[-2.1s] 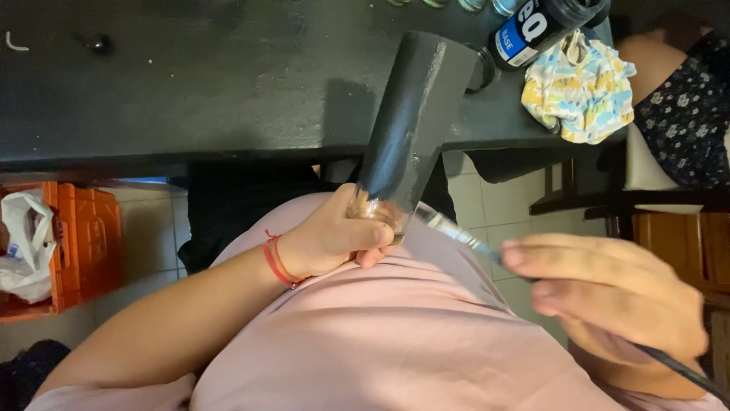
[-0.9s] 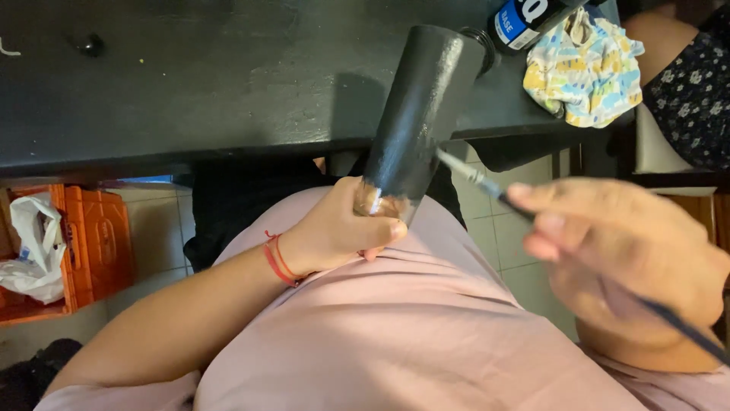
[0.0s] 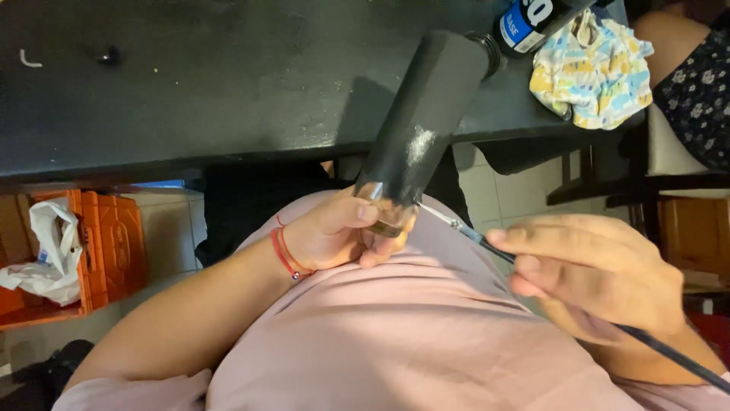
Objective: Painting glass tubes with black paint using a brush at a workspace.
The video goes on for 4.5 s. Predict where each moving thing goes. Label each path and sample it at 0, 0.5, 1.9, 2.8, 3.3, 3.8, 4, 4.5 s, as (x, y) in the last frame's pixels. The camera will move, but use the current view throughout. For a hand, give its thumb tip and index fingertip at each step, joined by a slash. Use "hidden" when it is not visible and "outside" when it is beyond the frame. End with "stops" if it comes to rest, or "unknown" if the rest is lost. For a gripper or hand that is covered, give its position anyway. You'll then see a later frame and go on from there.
black-painted glass tube: (420, 129) (424, 132) (393, 143) (396, 139) (394, 127) (386, 124) (392, 130) (390, 138)
black-handled paintbrush: (570, 291) (573, 288) outside (616, 46) (579, 148) (530, 215) (590, 170) (638, 169)
left hand: (373, 218)/(404, 229) (362, 215)/(399, 234) (336, 202)/(376, 234) (338, 198)/(381, 231) (332, 199)/(378, 232) (326, 201)/(376, 227) (326, 205)/(378, 231) (321, 208)/(377, 231)
right hand: (531, 280)/(526, 252) (533, 274)/(509, 237) outside unknown

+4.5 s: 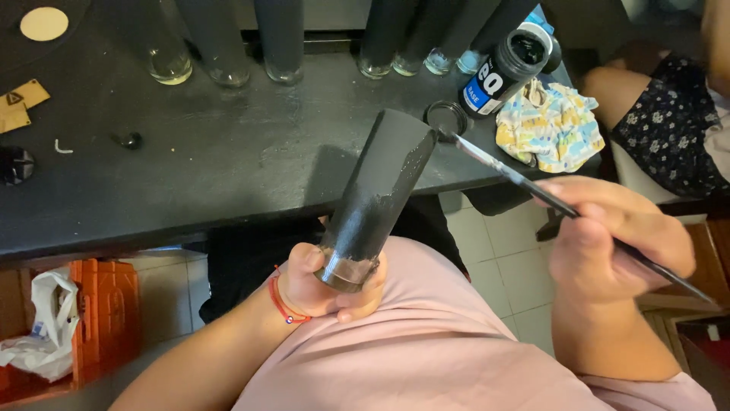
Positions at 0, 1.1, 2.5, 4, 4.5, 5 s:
black-painted glass tube: (376, 200) (382, 204) (391, 206) (402, 218) (393, 216) (379, 212)
black-handled paintbrush: (576, 215) (584, 252) (583, 228) (591, 232) (591, 216) (649, 27)
left hand: (321, 264)/(372, 281) (323, 268)/(378, 288) (370, 298)/(380, 283) (386, 297)/(373, 285) (383, 299)/(387, 282) (370, 289)/(378, 274)
right hand: (583, 223)/(584, 214) (573, 255)/(597, 251) (622, 245)/(544, 219) (557, 231)/(583, 226) (592, 211)/(559, 191) (672, 15)/outside

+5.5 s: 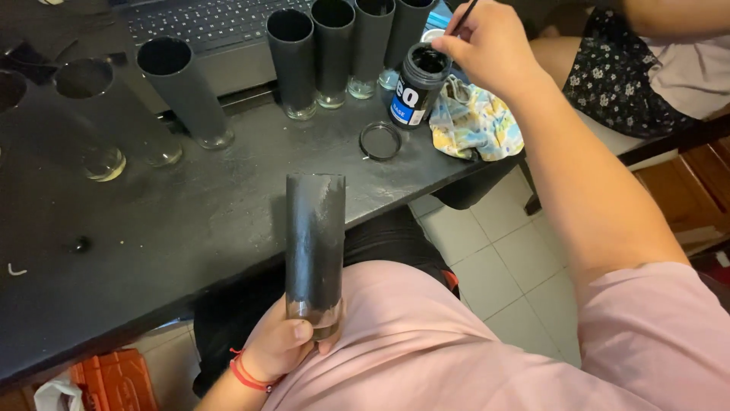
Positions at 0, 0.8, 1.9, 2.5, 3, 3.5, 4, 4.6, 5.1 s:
black-handled paintbrush: (463, 18) (484, 18) (458, 202) (461, 249) (458, 256) (485, 217) (487, 248) (486, 264) (495, 242)
left hand: (312, 326)/(335, 317) (309, 328)/(325, 328) (282, 332)/(329, 317) (267, 333)/(329, 327) (267, 335)/(323, 319) (273, 342)/(332, 318) (276, 356)/(325, 331) stops
right hand: (434, 41)/(450, 48) (469, 13)/(482, 28) (464, 205)/(475, 195) (469, 240)/(473, 233) (452, 257)/(461, 244) (482, 217)/(485, 207) (494, 257)/(484, 244) (489, 261)/(492, 245) (500, 246)/(493, 235)

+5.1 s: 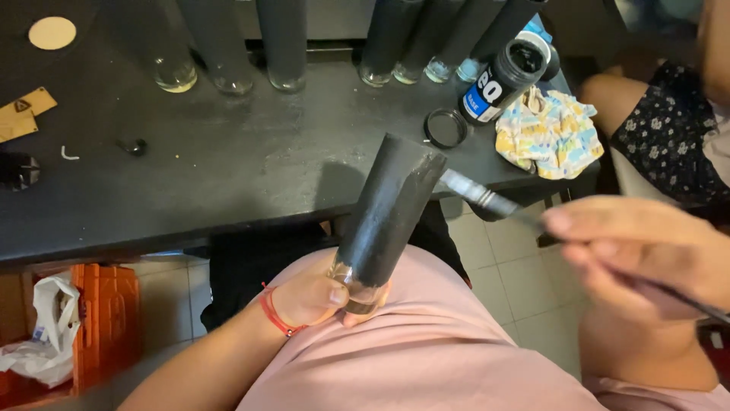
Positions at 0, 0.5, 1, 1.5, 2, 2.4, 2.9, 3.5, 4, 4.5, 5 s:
black-handled paintbrush: (582, 249) (592, 228) (576, 283) (572, 265) (597, 210) (595, 206) (568, 255) (557, 276) (539, 275) (568, 263) (560, 258)
left hand: (345, 299)/(377, 292) (365, 310)/(382, 284) (376, 303)/(367, 288) (378, 305)/(358, 287) (378, 311)/(364, 293) (380, 311)/(361, 292) (376, 311)/(352, 289) (377, 307)/(351, 288) (378, 304)/(366, 285) (375, 308)/(351, 286) (368, 305)/(366, 300)
right hand: (577, 255)/(591, 241) (605, 250)/(592, 222) (585, 297)/(565, 254) (597, 286)/(591, 261) (628, 240)/(636, 243) (622, 236)/(652, 228) (618, 258)/(575, 232) (586, 292)/(576, 275) (549, 286)/(562, 290) (590, 300)/(560, 262) (629, 308)/(592, 279)

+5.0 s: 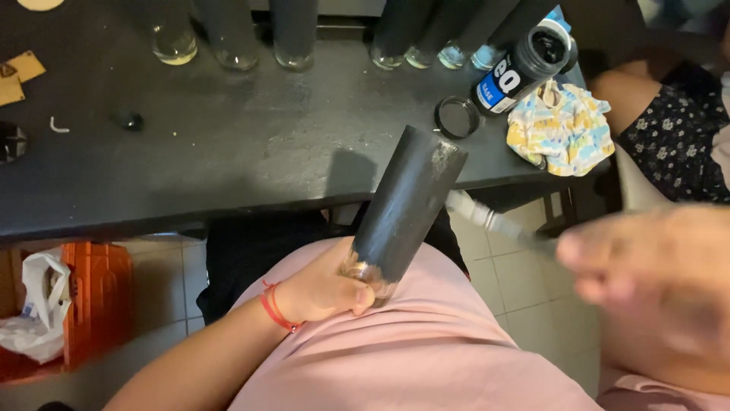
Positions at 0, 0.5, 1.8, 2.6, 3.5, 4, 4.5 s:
black-painted glass tube: (403, 212) (382, 207) (404, 200) (415, 184) (414, 193) (417, 191) (410, 189)
black-handled paintbrush: (582, 259) (580, 204) (600, 207) (575, 276) (608, 278) (613, 273) (648, 192)
left hand: (379, 298)/(374, 291) (315, 277)/(367, 296) (372, 290)/(357, 285) (397, 269)/(358, 257) (391, 270)/(346, 259) (386, 259)/(350, 251) (374, 250)/(340, 241)
right hand: (652, 315)/(615, 284) (599, 235)/(599, 228) (693, 263)/(635, 258) (606, 296)/(610, 291) (665, 288)/(638, 286) (627, 281)/(640, 251) (690, 221)/(693, 218)

